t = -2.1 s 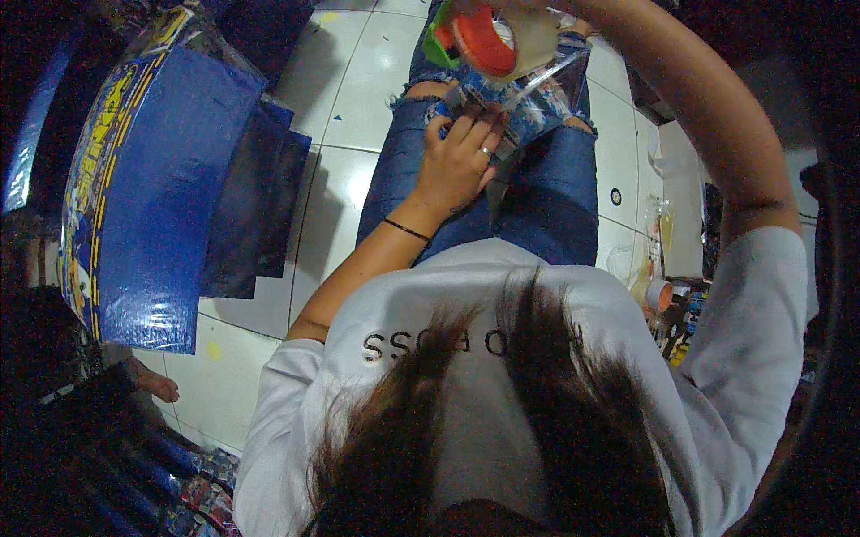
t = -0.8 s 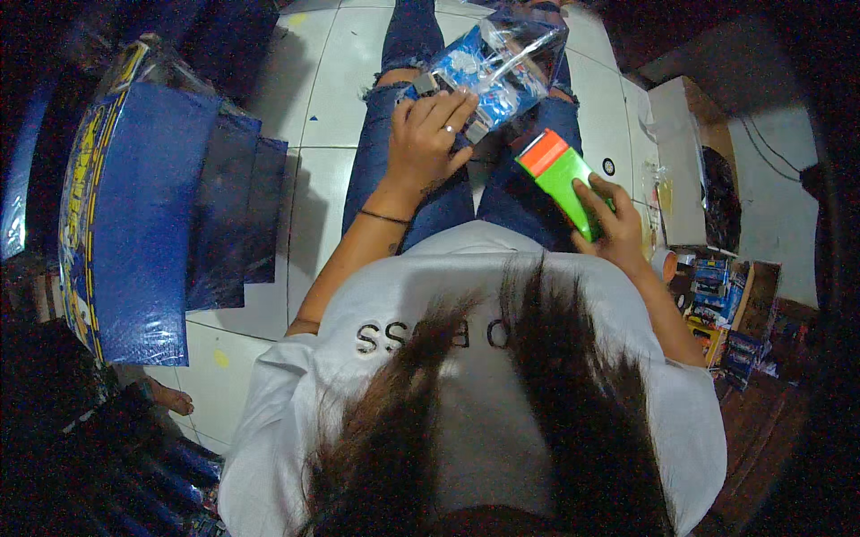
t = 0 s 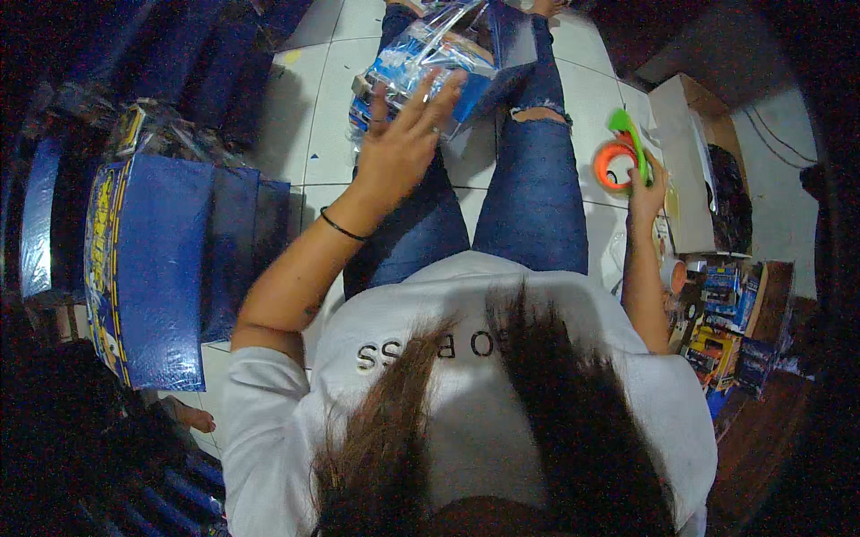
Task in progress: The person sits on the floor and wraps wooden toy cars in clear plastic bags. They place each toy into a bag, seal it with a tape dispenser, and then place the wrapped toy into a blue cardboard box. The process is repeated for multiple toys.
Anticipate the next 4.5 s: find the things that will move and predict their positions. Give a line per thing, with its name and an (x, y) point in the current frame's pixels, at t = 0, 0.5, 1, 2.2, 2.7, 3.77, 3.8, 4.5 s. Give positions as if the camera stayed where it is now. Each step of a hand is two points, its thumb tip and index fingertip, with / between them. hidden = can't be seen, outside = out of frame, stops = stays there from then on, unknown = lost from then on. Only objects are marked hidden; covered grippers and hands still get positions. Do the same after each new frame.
green and orange tape dispenser: (621, 158) (610, 193) stops
bagged blue toy truck with light blue cartoon print: (443, 70) (457, 66) (475, 103) (83, 244) (64, 267) stops
bagged wooden toy truck with dark blue printed sides: hidden outside outside outside outside (627, 72) (626, 78) (559, 85)
left hand: (417, 132)/(455, 95) (429, 143)/(385, 57) (371, 43)/(334, 33) (80, 349)/(77, 341) (425, 101)/(389, 58) (428, 61)/(389, 21) (439, 58)/(402, 15) (195, 60)/(220, 63)
right hand: (634, 170)/(642, 153) (547, 60)/(578, 23) (551, 98)/(522, 69) (105, 248)/(123, 224) (511, 24)/(504, 47) unknown

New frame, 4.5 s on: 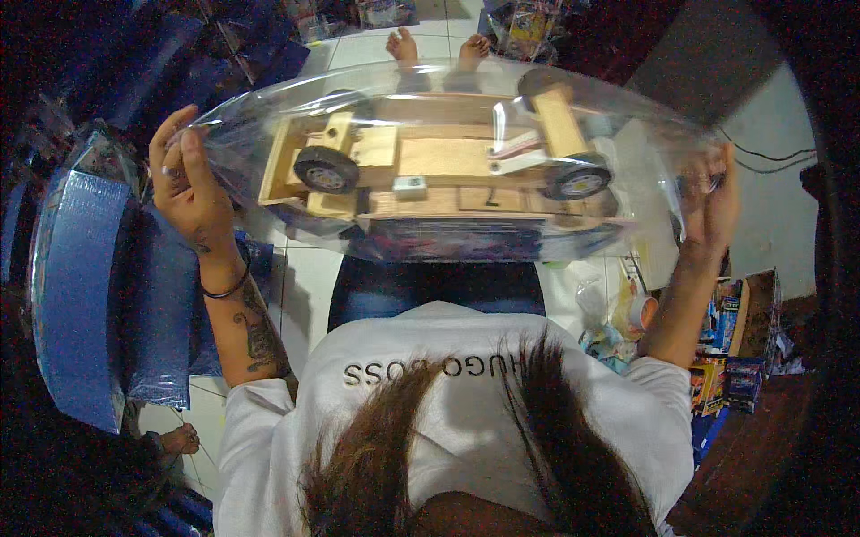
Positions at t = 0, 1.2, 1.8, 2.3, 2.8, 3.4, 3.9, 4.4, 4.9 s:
bagged wooden toy truck with dark blue printed sides: (446, 164) (421, 182) (404, 184) (422, 186) (493, 69) (453, 148) (391, 132) (396, 137) (407, 131)
left hand: (190, 141)/(209, 144) (203, 167)/(227, 170) (182, 151)/(201, 149) (153, 160)/(184, 164) (261, 104)/(237, 97) (358, 94)/(384, 104) (263, 132)/(278, 126) (271, 137)/(288, 134) (285, 125)/(302, 129)
right hand: (730, 152)/(714, 142) (607, 167)/(572, 125) (563, 206)/(557, 99) (642, 150)/(591, 141) unknown

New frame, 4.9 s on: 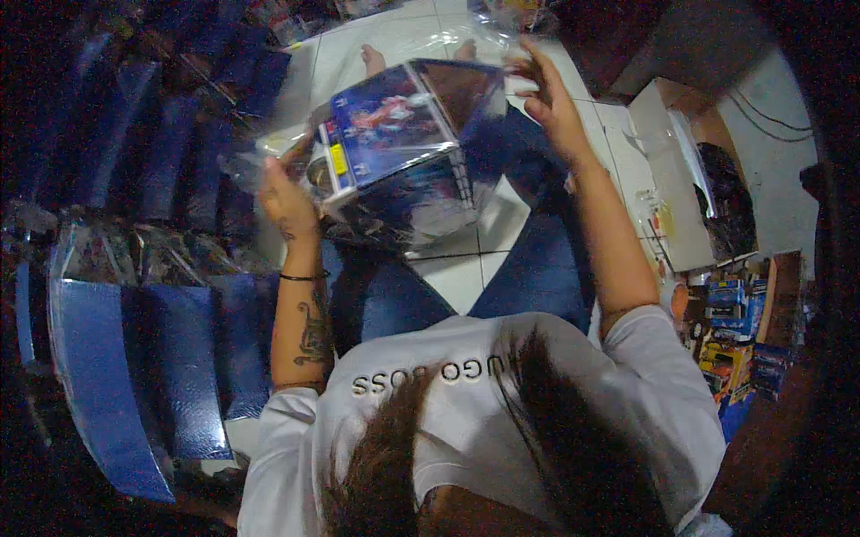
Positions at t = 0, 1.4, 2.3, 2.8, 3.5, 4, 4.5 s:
green and orange tape dispenser: (558, 306) (558, 306) (603, 219) (542, 36) (440, 131) (514, 298) (588, 219)
bagged wooden toy truck with dark blue printed sides: (403, 150) (431, 167) (428, 171) (421, 169) (399, 183) (396, 179) (438, 159)
left hand: (271, 158)/(292, 155) (496, 207)/(420, 126) (481, 216)/(465, 176) (473, 223)/(466, 198) (472, 223)/(461, 195) (465, 216)/(481, 175) (333, 240)/(373, 179)
right hand: (517, 101)/(523, 54) (495, 141)/(457, 121) (588, 235)/(609, 241) (572, 9)/outside (497, 80)/(470, 37) (512, 305)/(506, 272) (586, 215)/(614, 205)

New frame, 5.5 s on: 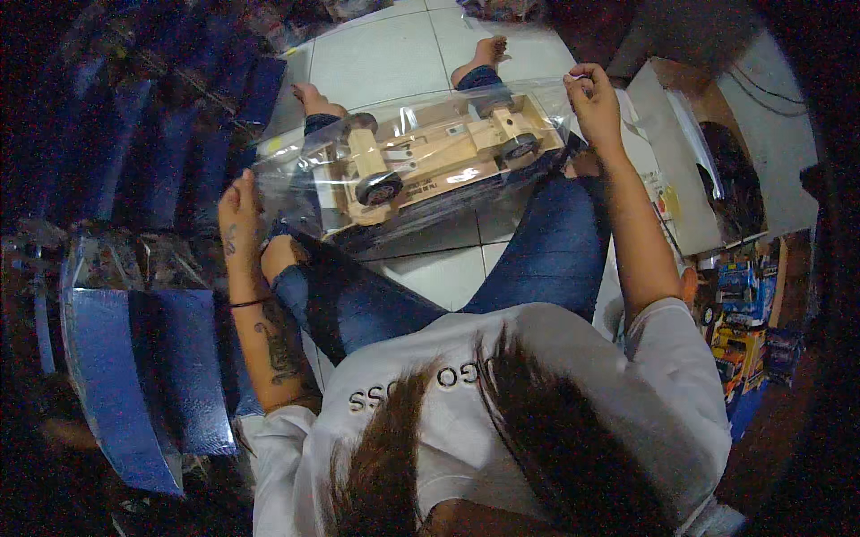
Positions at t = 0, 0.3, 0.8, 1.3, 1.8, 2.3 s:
green and orange tape dispenser: hidden hidden hidden (612, 214) (646, 109) (456, 80)
bagged wooden toy truck with dark blue printed sides: (430, 168) (413, 178) (430, 169) stops
left hand: (249, 170)/(261, 195) (268, 209)/(274, 224) (426, 142)/(415, 148) (429, 137)/(415, 145) (431, 146)/(426, 150) (436, 142)/(435, 146)
right hand: (559, 85)/(563, 76) (461, 150)/(443, 122) (441, 142)/(438, 133) (597, 197)/(620, 200) (659, 120)/(665, 116) (433, 70)/(445, 61)

